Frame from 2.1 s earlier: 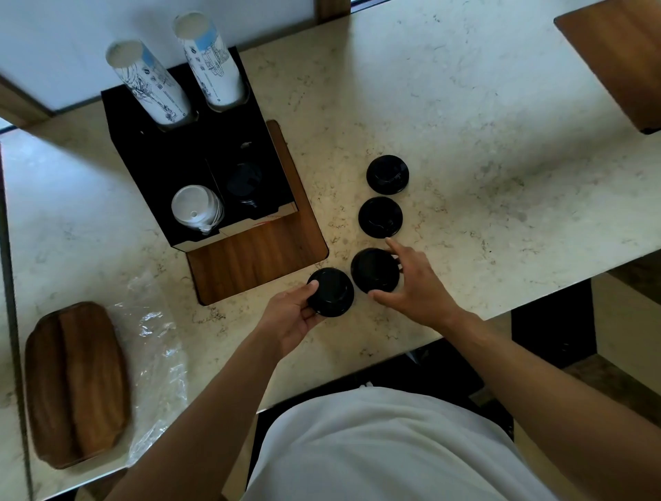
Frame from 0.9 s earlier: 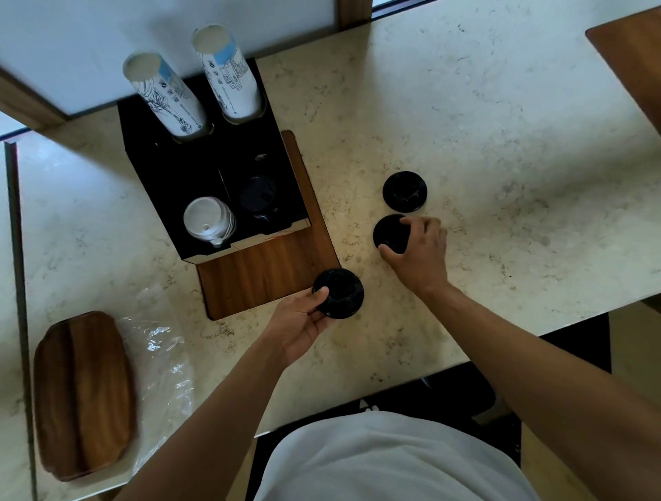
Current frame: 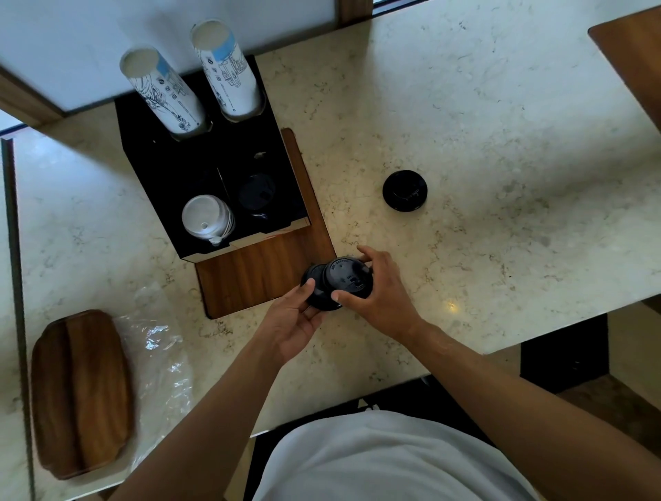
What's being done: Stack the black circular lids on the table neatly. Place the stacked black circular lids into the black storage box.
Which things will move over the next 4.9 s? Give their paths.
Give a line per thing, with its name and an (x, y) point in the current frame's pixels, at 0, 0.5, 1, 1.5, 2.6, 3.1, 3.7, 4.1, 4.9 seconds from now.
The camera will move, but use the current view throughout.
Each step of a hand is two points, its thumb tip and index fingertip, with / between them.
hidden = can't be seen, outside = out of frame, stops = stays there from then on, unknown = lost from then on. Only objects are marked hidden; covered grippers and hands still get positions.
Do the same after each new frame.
black round cup lid: (349, 279) (338, 292) (334, 264) (312, 250) hidden hidden hidden hidden hidden
black round cup lid: (405, 190) (405, 190) (405, 190) (399, 188) (304, 267) (289, 278) (280, 275) (273, 260) (248, 181)
left hand: (315, 282)/(323, 282) (328, 289)/(336, 289) (329, 269)/(329, 264) (304, 252)/(309, 251) (284, 277)/(302, 267) (275, 282)/(283, 277) (264, 283)/(272, 277) (252, 267)/(253, 268) (232, 200)/(228, 201)
right hand: (336, 294)/(358, 248) (325, 307)/(345, 261) (368, 233)/(380, 214) (388, 203)/(403, 182) (294, 282)/(307, 250) (292, 273)/(301, 251) (294, 254)/(293, 250) (286, 244)/(284, 235) (267, 167)/(266, 163)

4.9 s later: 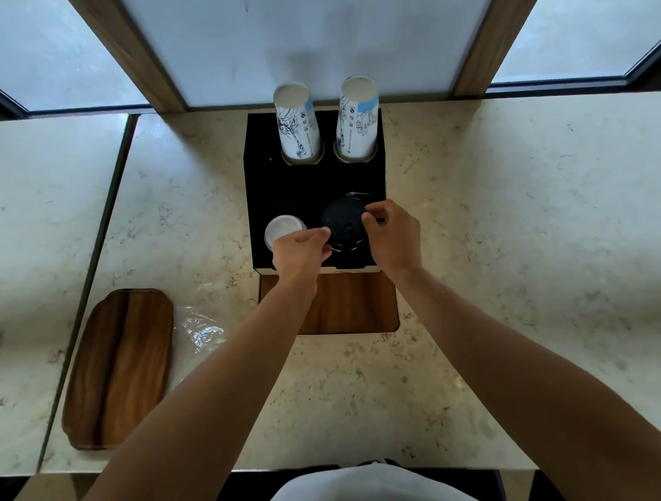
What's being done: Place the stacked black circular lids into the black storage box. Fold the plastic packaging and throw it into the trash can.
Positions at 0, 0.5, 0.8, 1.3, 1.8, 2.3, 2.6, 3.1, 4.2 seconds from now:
clear plastic packaging: (199, 333) (199, 333) (199, 333) (199, 333) (199, 333) (199, 333) (199, 333) (202, 374) (300, 365)
left hand: (324, 232)/(321, 232) (323, 233)/(322, 237) (327, 235)/(326, 242) (328, 237)/(326, 245) (303, 263)/(308, 274) (224, 342)/(230, 353) (168, 384)/(169, 383) (177, 382)/(175, 370) (264, 354)/(273, 351)
right hand: (368, 212)/(367, 207) (361, 214)/(362, 207) (362, 217)/(363, 207) (364, 223)/(370, 208) (367, 257)/(365, 248) (298, 320)/(295, 311) (247, 354)/(252, 361) (220, 364)/(228, 367) (329, 347)/(320, 350)

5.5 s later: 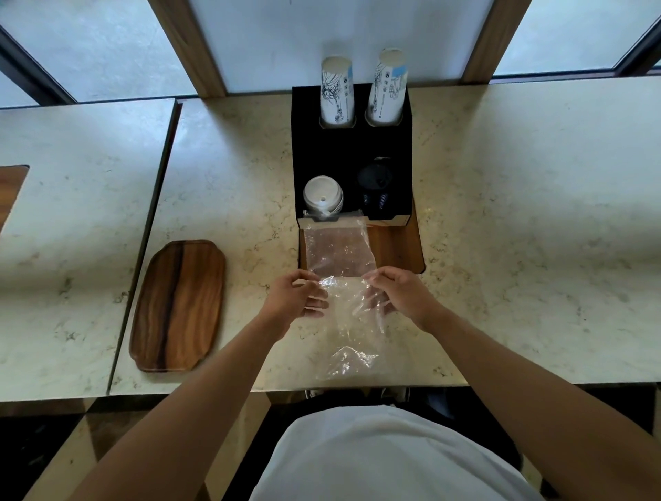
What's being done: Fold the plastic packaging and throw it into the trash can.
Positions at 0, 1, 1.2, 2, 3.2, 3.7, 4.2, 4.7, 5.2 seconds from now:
clear plastic packaging: (346, 294) (343, 267) (341, 267) (349, 276) (351, 292) (351, 293) (352, 294) (352, 298) (350, 291)
left hand: (315, 288)/(318, 284) (319, 303)/(326, 279) (333, 297)/(327, 273) (327, 282)/(335, 281) (333, 275)/(336, 286) (343, 311)/(347, 290) (342, 309)/(349, 293) (344, 295)/(350, 295) (341, 290)/(347, 288)
right hand: (371, 277)/(363, 281) (383, 287)/(370, 269) (373, 277)/(366, 275) (365, 271)/(363, 288) (361, 279)/(365, 282) (361, 293)/(359, 262) (363, 295)/(361, 276) (351, 282)/(361, 263) (352, 296)/(349, 293)

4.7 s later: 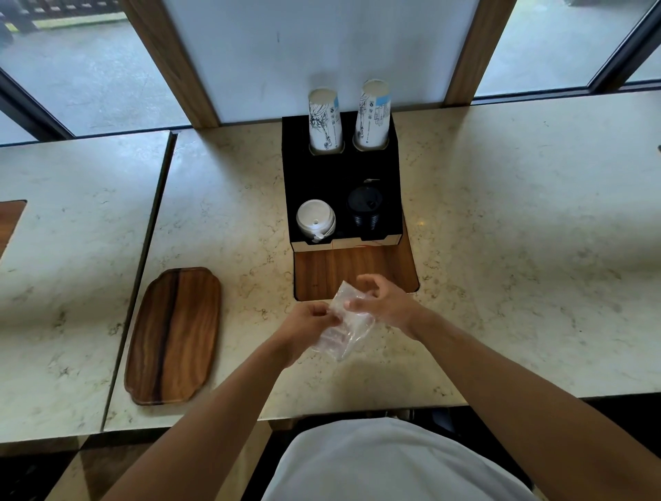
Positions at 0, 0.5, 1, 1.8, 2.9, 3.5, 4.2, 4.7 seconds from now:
clear plastic packaging: (346, 321) (345, 314) (345, 308) (342, 331) (347, 351) (459, 399) (565, 481) (494, 445)
left hand: (339, 317)/(345, 317) (336, 313)/(342, 311) (329, 319)/(337, 303) (336, 334)/(332, 308) (333, 358)/(329, 343) (446, 401)/(438, 384) (546, 468)/(547, 456) (485, 431)/(489, 426)
right hand: (345, 305)/(355, 285) (347, 318)/(345, 315) (354, 314)/(346, 299) (342, 333)/(346, 311) (354, 355)/(362, 342) (474, 409)/(477, 394) outside/(585, 498) (496, 457)/(496, 457)

